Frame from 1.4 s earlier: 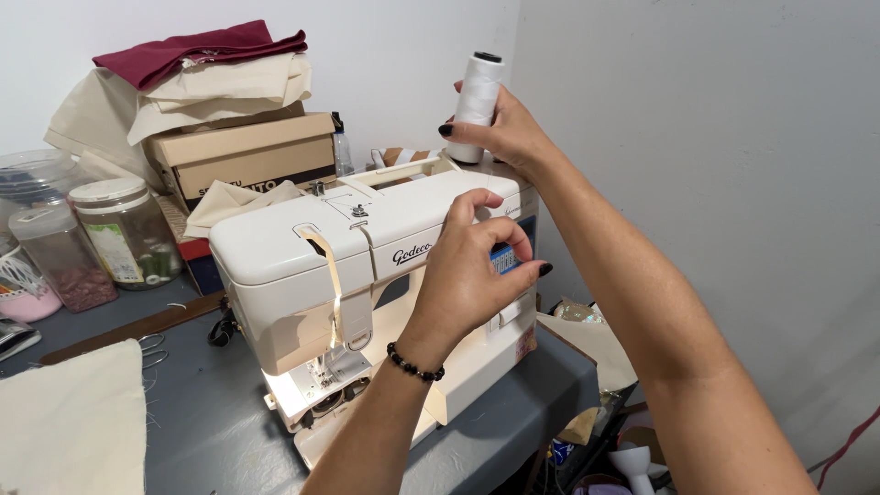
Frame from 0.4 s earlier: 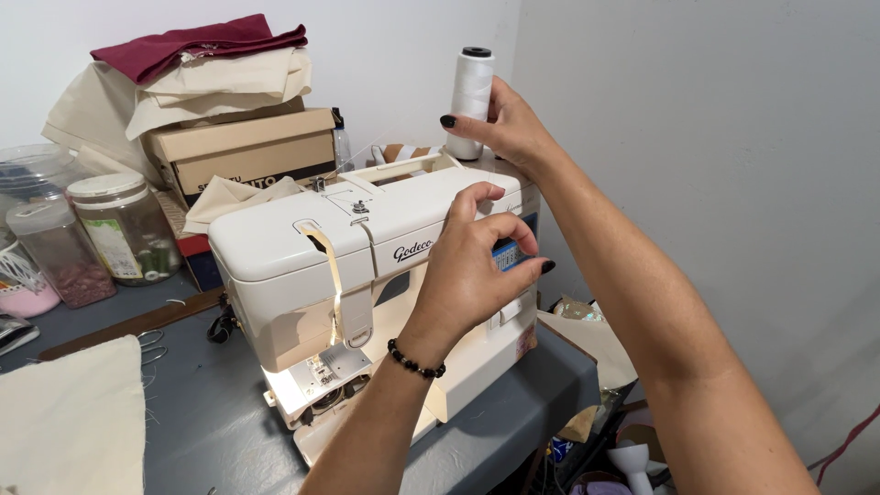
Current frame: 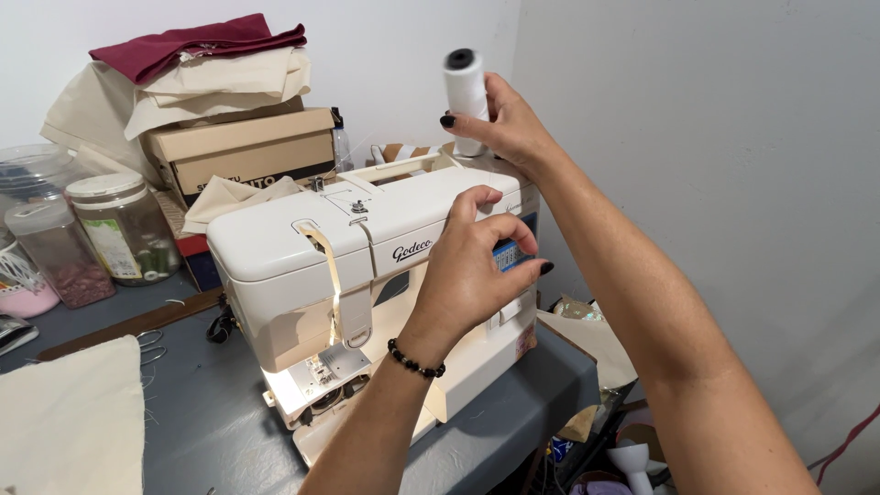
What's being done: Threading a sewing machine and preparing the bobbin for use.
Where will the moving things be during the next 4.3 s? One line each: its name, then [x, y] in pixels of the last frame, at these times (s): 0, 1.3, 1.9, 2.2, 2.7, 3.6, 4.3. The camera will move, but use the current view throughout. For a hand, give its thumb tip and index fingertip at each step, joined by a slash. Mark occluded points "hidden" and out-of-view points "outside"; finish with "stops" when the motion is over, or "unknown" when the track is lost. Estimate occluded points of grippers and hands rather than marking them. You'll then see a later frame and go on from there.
right hand: [449, 122]/[461, 94] [453, 108]/[462, 89] [450, 113]/[464, 95] [449, 115]/[462, 93] [448, 112]/[460, 90] [452, 109]/[456, 106] [543, 93]/[498, 143]

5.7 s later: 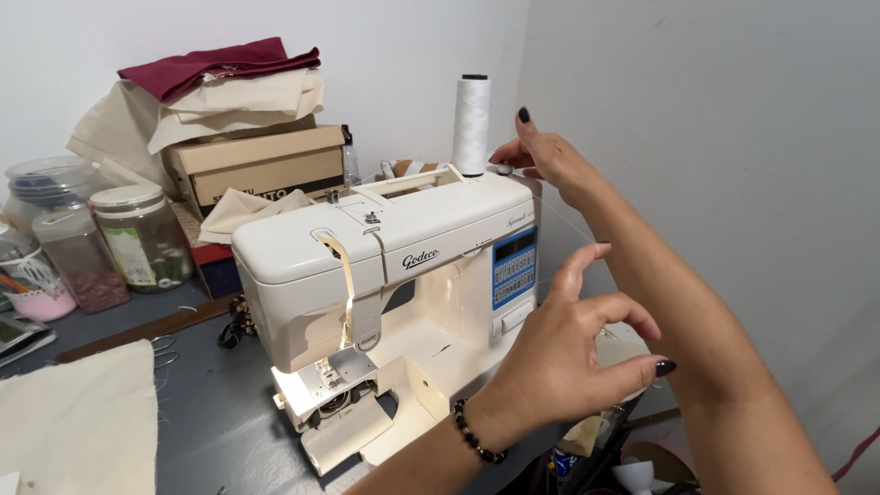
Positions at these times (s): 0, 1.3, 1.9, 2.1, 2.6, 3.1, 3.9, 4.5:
left hand: [651, 372]/[650, 342] [565, 287]/[555, 272] [555, 280]/[543, 267] [556, 281]/[544, 266] [553, 278]/[542, 265] [542, 281]/[536, 267] [371, 417]/[401, 401] [650, 463]/[655, 405]
right hand: [516, 113]/[491, 162] [501, 133]/[507, 110] [450, 144]/[462, 121] [448, 140]/[462, 119] [452, 136]/[466, 112] [499, 159]/[497, 164] [494, 166]/[492, 169] [504, 167]/[492, 161]

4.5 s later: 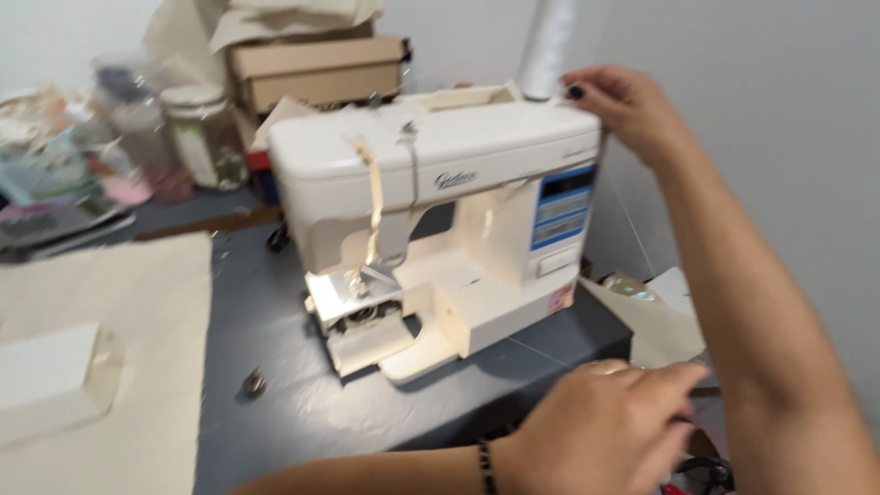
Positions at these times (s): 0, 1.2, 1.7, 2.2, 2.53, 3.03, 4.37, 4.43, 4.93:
white thread spool: [547, 49] [547, 49] [568, 30] [545, 29] outside stops
small bobbin with white thread: [576, 90] [576, 90] [576, 90] [576, 90] [576, 90] [587, 70] hidden hidden hidden
left hand: [680, 429]/[701, 372] [718, 308]/[736, 228] [638, 251]/[635, 185] [622, 240]/[612, 181] [553, 172]/[561, 171] [522, 174]/[529, 159] [569, 45]/[572, 58] [570, 43]/[571, 52] unknown
right hand: [578, 92]/[565, 84] [607, 93]/[580, 98] [529, 70]/[549, 31] [522, 68]/[536, 39] [601, 13]/[561, 51] [598, 56]/[584, 81] unknown

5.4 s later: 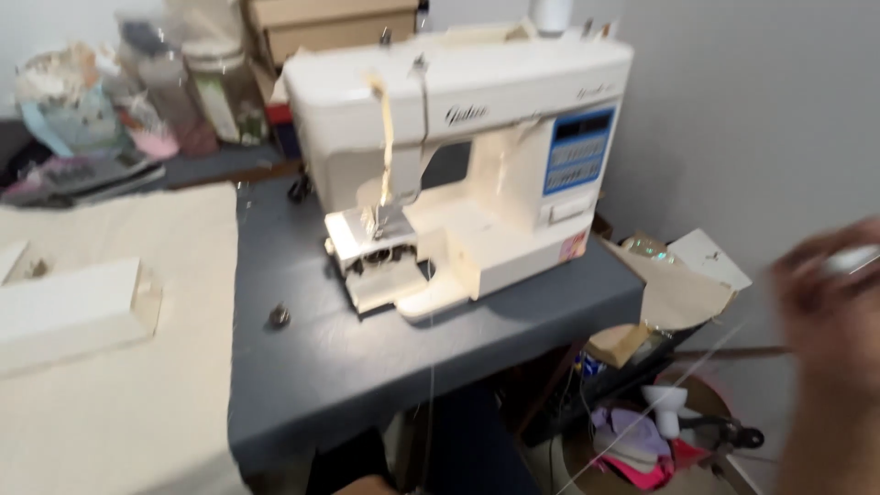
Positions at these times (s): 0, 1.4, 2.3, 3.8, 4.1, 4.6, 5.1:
small bobbin with white thread: [850, 260] [431, 377] [436, 404] [441, 430] [421, 406] [435, 434] [436, 447]
left hand: outside/[406, 491] [422, 390]/[429, 374] [429, 415]/[431, 397] [429, 435]/[433, 415] [414, 425]/[416, 407] [423, 447]/[428, 423] [428, 456]/[432, 432]
right hand: [787, 331]/[795, 275] [452, 385]/[453, 394] [445, 383]/[453, 394] [452, 417]/[458, 425] [440, 464]/[463, 464] [447, 429]/[447, 429] [453, 423]/[447, 423]

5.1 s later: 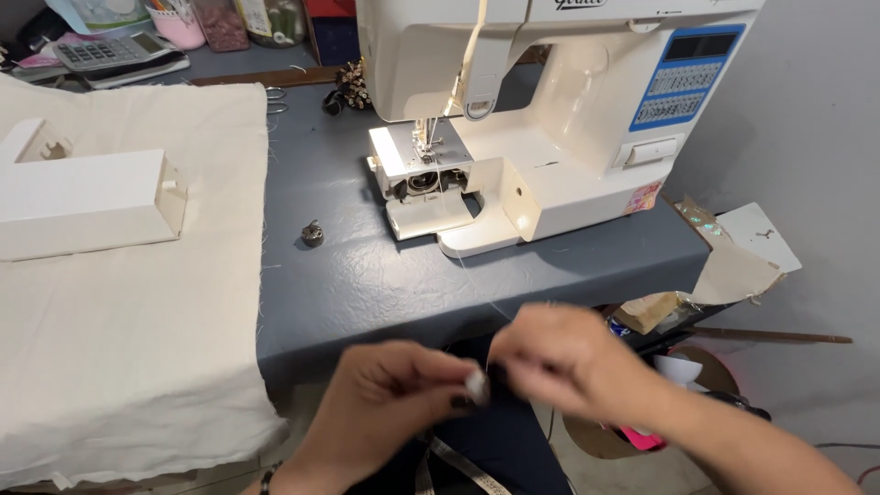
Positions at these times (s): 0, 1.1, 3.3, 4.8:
small bobbin with white thread: [476, 386] [461, 445] [230, 412] [396, 242]
metal bobbin case: [312, 235] [312, 235] [312, 235] [410, 247]
left hand: [470, 395]/[475, 371] [456, 447]/[468, 436] [233, 416]/[253, 398] [386, 248]/[386, 231]
right hand: [503, 365]/[495, 364] [497, 269]/[504, 266] [501, 450]/[477, 422] [400, 248]/[402, 223]

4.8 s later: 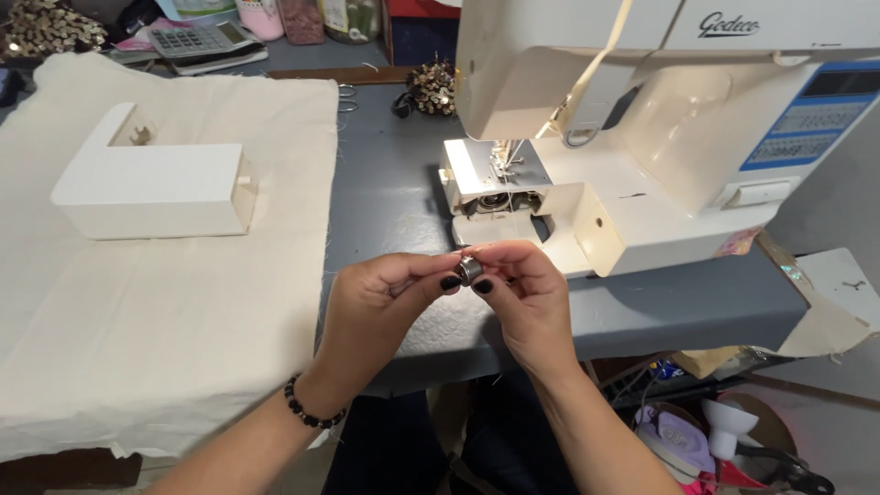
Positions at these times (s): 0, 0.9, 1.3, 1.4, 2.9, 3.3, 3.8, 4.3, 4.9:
small bobbin with white thread: [465, 271] [433, 279] [433, 288] [432, 288] hidden hidden hidden hidden hidden
metal bobbin case: [470, 269] [433, 277] [439, 286] [440, 286] [420, 308] [427, 324] [466, 253] [491, 207] [481, 210]
left hand: [456, 278]/[456, 258] [448, 297]/[437, 252] [447, 305]/[446, 269] [447, 304]/[446, 272] [412, 323]/[433, 298] [437, 333]/[460, 327] [528, 215]/[517, 229] [506, 203]/[498, 224] [496, 217]/[464, 186]
right hand: [467, 277]/[472, 249] [464, 299]/[462, 278] [478, 334]/[461, 345] [474, 351]/[456, 361] [514, 488]/[479, 493] [525, 267]/[527, 220] [791, 240]/[793, 234] [787, 237]/[799, 235] [780, 238]/[792, 234]

